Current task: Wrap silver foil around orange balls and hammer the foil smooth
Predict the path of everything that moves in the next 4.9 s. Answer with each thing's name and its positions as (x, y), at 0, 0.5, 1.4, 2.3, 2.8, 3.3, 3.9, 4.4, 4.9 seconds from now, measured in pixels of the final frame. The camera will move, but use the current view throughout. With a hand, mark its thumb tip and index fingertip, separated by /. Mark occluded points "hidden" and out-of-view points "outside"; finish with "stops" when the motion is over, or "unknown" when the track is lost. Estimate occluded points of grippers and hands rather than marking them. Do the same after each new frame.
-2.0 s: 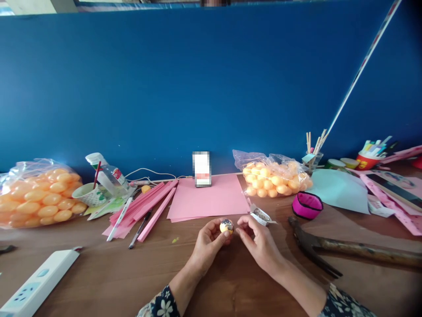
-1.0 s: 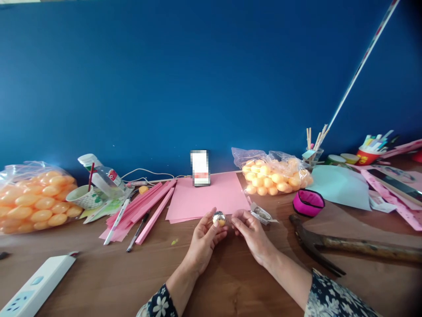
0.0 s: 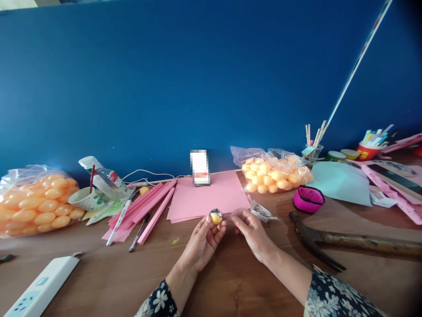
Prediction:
left hand: (211, 216)/(217, 213) (211, 216)/(215, 214) (218, 221)/(215, 208) (224, 225)/(219, 210) stops
right hand: (232, 216)/(233, 218) (232, 217)/(232, 218) (233, 217)/(233, 219) (230, 220)/(229, 224) (230, 220)/(230, 224) (230, 220)/(230, 224) stops

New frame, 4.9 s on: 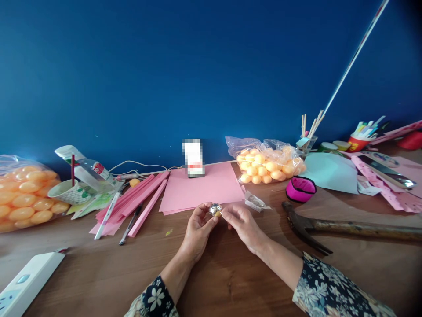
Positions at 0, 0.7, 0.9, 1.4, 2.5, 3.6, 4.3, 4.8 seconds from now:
right hand: (223, 212)/(224, 218) (223, 213)/(223, 219) (223, 212)/(223, 219) (222, 213)/(223, 218) (221, 212)/(220, 218) (220, 211)/(217, 208) (221, 214)/(218, 209) (231, 216)/(228, 211)

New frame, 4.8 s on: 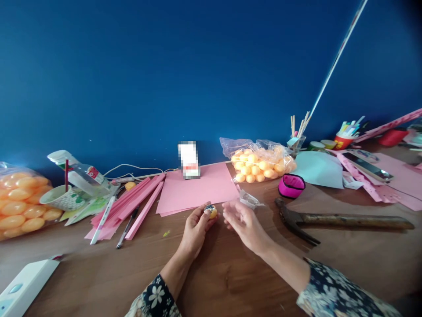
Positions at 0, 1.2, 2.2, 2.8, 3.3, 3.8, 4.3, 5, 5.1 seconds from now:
orange ball partly covered in silver: (210, 211) (214, 215) (220, 219) stops
claw hammer with wooden handle: (321, 220) (327, 257) (271, 255) (266, 255) (270, 255) (268, 256) (264, 256) (267, 256) (262, 258)
left hand: (210, 209)/(211, 202) (221, 220)/(216, 204) (225, 226)/(224, 209) (225, 226)/(225, 211) (224, 224)/(225, 210) (225, 225)/(223, 207) (227, 228)/(221, 215) stops
right hand: (226, 213)/(223, 209) (314, 257)/(309, 247) (252, 239)/(245, 235) (249, 238)/(244, 242) (254, 236)/(248, 234) (251, 238)/(245, 237) (248, 238)/(243, 240) (250, 240)/(245, 241) (248, 241)/(246, 246)

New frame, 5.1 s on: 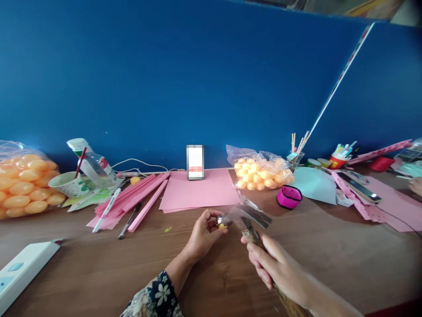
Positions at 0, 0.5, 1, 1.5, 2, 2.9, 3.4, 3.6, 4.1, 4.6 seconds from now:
orange ball partly covered in silver: (222, 222) (222, 220) (221, 221) (221, 221) (222, 220) (223, 220) (223, 221) (224, 221) (222, 219) (217, 214)
claw hammer with wooden handle: (262, 255) (266, 251) (266, 250) (270, 248) (293, 246) (319, 248) (315, 236) (311, 230) stops
left hand: (229, 229)/(221, 216) (227, 229)/(221, 212) (226, 229)/(219, 209) (227, 229)/(223, 214) (227, 227)/(222, 213) (228, 228)/(223, 213) (228, 228)/(223, 213) (228, 229)/(223, 214) (227, 226)/(221, 212) (223, 219)/(218, 211)
right hand: (251, 238)/(247, 245) (252, 235)/(245, 239) (252, 236)/(245, 238) (255, 230)/(249, 232) (284, 241)/(277, 239) (300, 244)/(292, 234) (303, 237)/(294, 229) (305, 232)/(294, 224) (247, 241)/(239, 231) (249, 206)/(242, 200)

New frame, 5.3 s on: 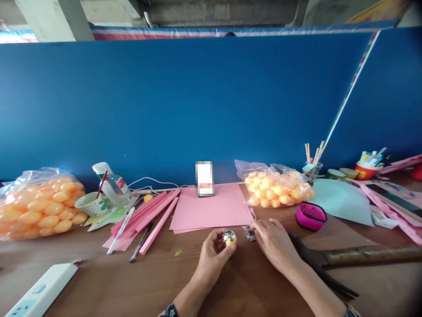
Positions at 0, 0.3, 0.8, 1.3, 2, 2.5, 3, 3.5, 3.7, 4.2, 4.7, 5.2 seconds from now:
left hand: (235, 244)/(230, 233) (236, 245)/(230, 233) (235, 245)/(230, 233) (236, 245)/(230, 233) (237, 246)/(231, 234) (236, 245)/(230, 234) (236, 245)/(231, 234) (235, 245)/(231, 234) (236, 244)/(231, 233) (236, 244)/(229, 224) stops
right hand: (262, 230)/(253, 232) (262, 230)/(253, 232) (261, 229)/(258, 233) (261, 229)/(259, 234) (261, 230)/(260, 236) (262, 225)/(262, 231) (260, 225)/(259, 229) (246, 235)/(249, 240) (241, 238)/(240, 242) (241, 240)/(240, 243) stops

